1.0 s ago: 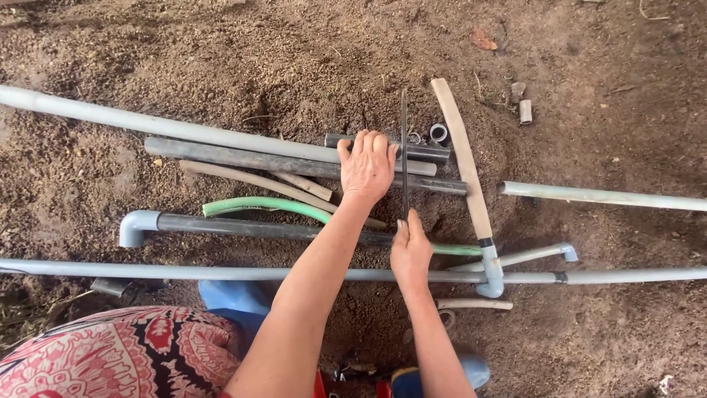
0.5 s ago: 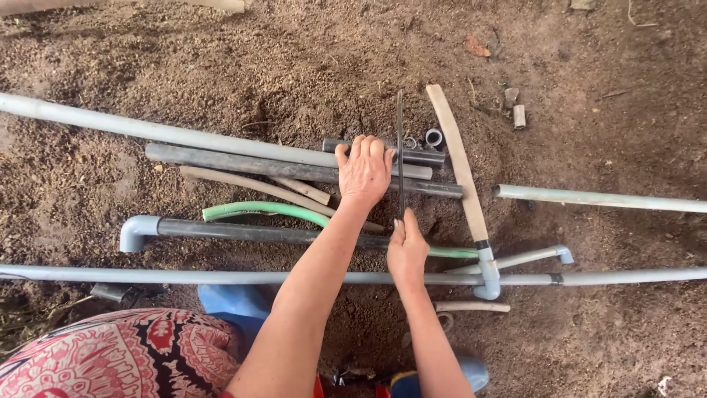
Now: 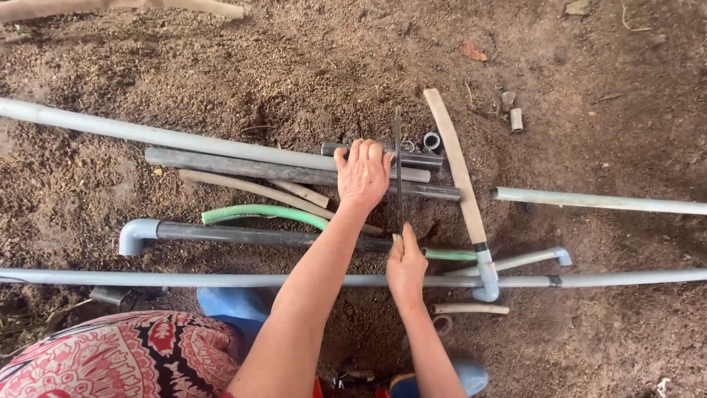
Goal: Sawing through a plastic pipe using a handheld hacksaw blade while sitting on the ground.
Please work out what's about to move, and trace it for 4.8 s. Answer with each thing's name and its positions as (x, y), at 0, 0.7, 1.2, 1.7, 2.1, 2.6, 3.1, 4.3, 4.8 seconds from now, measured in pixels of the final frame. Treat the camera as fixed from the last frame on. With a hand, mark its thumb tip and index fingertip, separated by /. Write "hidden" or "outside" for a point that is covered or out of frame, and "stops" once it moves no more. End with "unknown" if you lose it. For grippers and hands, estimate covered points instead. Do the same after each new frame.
hacksaw blade: (399, 168) (397, 154) (397, 168) (398, 172) (397, 173) (397, 169) (394, 155) (408, 181) (394, 168)
right hand: (400, 235)/(404, 220) (399, 220)/(406, 207) (398, 233)/(405, 220) (397, 239)/(404, 224) (398, 241)/(407, 226) (398, 239)/(405, 224) (397, 224)/(403, 208) (406, 248)/(414, 228) (390, 245)/(400, 226)

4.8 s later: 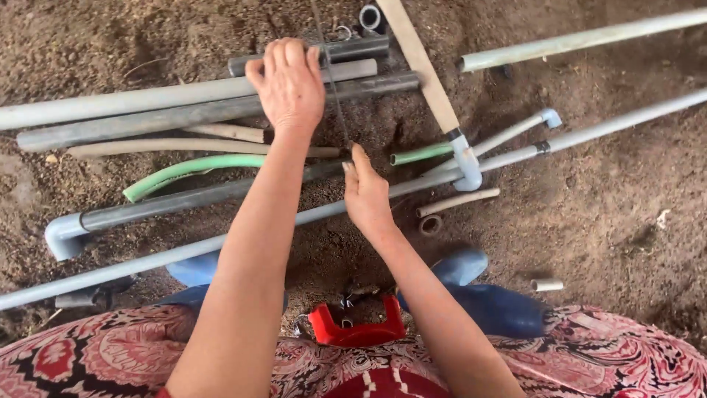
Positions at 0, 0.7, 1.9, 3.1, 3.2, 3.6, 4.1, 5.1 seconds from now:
hacksaw blade: (330, 77) (326, 84) (360, 82) (500, 55) (501, 68) (479, 81) (528, 55) (593, 96)
left hand: (313, 47)/(302, 48) (305, 38)/(296, 39) (312, 57)/(303, 43) (424, 200)/(416, 188) (411, 217)/(411, 211) (401, 215)/(403, 210) (411, 221)/(413, 220) (443, 219)/(444, 222)
right hand: (348, 171)/(357, 147) (341, 171)/(344, 138) (366, 162)/(370, 135) (481, 129)/(480, 111) (484, 125)/(478, 121) (467, 126)/(463, 121) (505, 153)/(512, 133) (562, 155)/(565, 132)

